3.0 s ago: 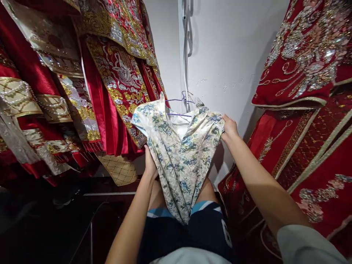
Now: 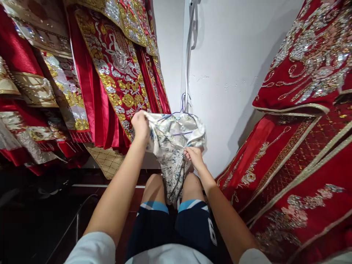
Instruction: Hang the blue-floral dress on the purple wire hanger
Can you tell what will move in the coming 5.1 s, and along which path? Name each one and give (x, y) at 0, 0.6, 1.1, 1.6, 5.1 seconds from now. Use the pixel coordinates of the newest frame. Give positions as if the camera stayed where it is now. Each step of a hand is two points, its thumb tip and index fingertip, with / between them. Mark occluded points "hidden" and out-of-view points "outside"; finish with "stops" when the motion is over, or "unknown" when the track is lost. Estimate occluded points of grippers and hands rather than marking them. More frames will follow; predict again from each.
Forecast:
blue-floral dress: (173, 147) (189, 166) (186, 189) (177, 180) (137, 182)
purple wire hanger: (184, 117) (184, 117) (184, 117) (184, 117) (152, 146)
right hand: (185, 149)/(184, 154) (210, 166)/(209, 175) (190, 172)/(181, 174) (199, 150)/(194, 143) (186, 135)/(184, 136)

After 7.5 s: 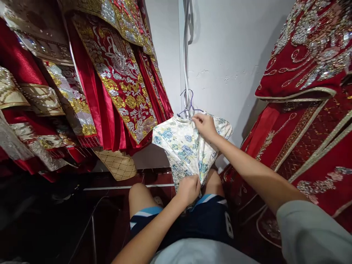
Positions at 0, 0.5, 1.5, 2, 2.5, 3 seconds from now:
blue-floral dress: (190, 150) (183, 154) (191, 153) (188, 176) (191, 175) (181, 158)
left hand: (198, 180)/(196, 185) (182, 120)/(185, 113) unknown
right hand: (193, 119)/(190, 121) (197, 120)/(194, 119) (190, 148)/(191, 152) (189, 168)/(187, 163) (203, 150)/(200, 143) (193, 130)/(196, 134)

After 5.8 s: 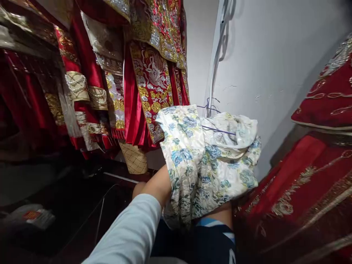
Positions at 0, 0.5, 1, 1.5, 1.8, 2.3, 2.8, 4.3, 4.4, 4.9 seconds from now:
blue-floral dress: hidden hidden (193, 167) (191, 164) (194, 159) (199, 160) (195, 165) (200, 185) (193, 194) (195, 185)

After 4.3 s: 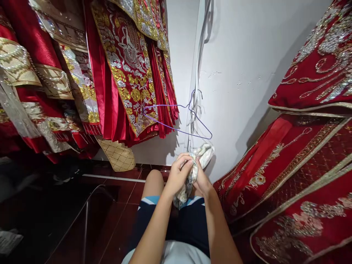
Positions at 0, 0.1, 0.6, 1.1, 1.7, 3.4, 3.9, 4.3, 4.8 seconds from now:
blue-floral dress: (193, 172) (187, 182) (187, 173) (182, 163) (185, 161) (192, 145) (132, 178) (182, 156) (191, 156)
purple wire hanger: (185, 114) (185, 114) (185, 114) (185, 114) (205, 120) (191, 100) (146, 138) (199, 110) (194, 116)
left hand: (191, 160)/(193, 161) (187, 159)/(191, 155) (168, 165)/(159, 168) (160, 142)/(157, 149) (167, 135)/(166, 138) (168, 110)/(164, 112) (170, 106)/(182, 120) (165, 131)/(176, 135) (173, 161)/(171, 156)
right hand: (197, 155)/(182, 160) (195, 155)/(179, 162) (207, 142)/(207, 140) (201, 136)/(203, 138) (205, 140)/(209, 144) (233, 108)/(218, 110) (193, 137)/(192, 131) (242, 126)/(237, 132) (232, 144)/(234, 143)

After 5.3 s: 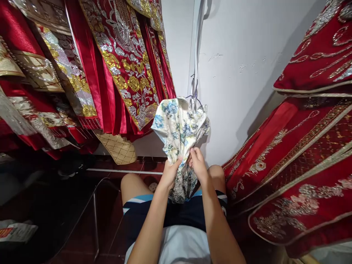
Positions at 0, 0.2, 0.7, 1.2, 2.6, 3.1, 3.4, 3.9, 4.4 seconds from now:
blue-floral dress: (181, 143) (182, 143) (189, 136) (189, 138) (200, 150) (198, 180) (198, 175) (178, 150) (184, 143)
purple wire hanger: (191, 100) (193, 103) (191, 104) (191, 104) (191, 104) (191, 104) (191, 104) (191, 104) (201, 102)
left hand: (185, 156)/(183, 151) (180, 155)/(177, 150) (192, 152)/(194, 153) (192, 159)/(194, 161) (186, 137)/(187, 140) (203, 149)/(207, 161) (185, 175)/(172, 173) (163, 106)/(164, 108) (177, 96)/(173, 95)
right hand: (191, 147)/(190, 155) (190, 149)/(191, 155) (192, 150)/(193, 153) (201, 102)/(200, 105) (215, 150)/(213, 155) (198, 166)/(196, 166) (220, 154)/(220, 150) (196, 121)/(198, 126) (208, 123)/(211, 127)

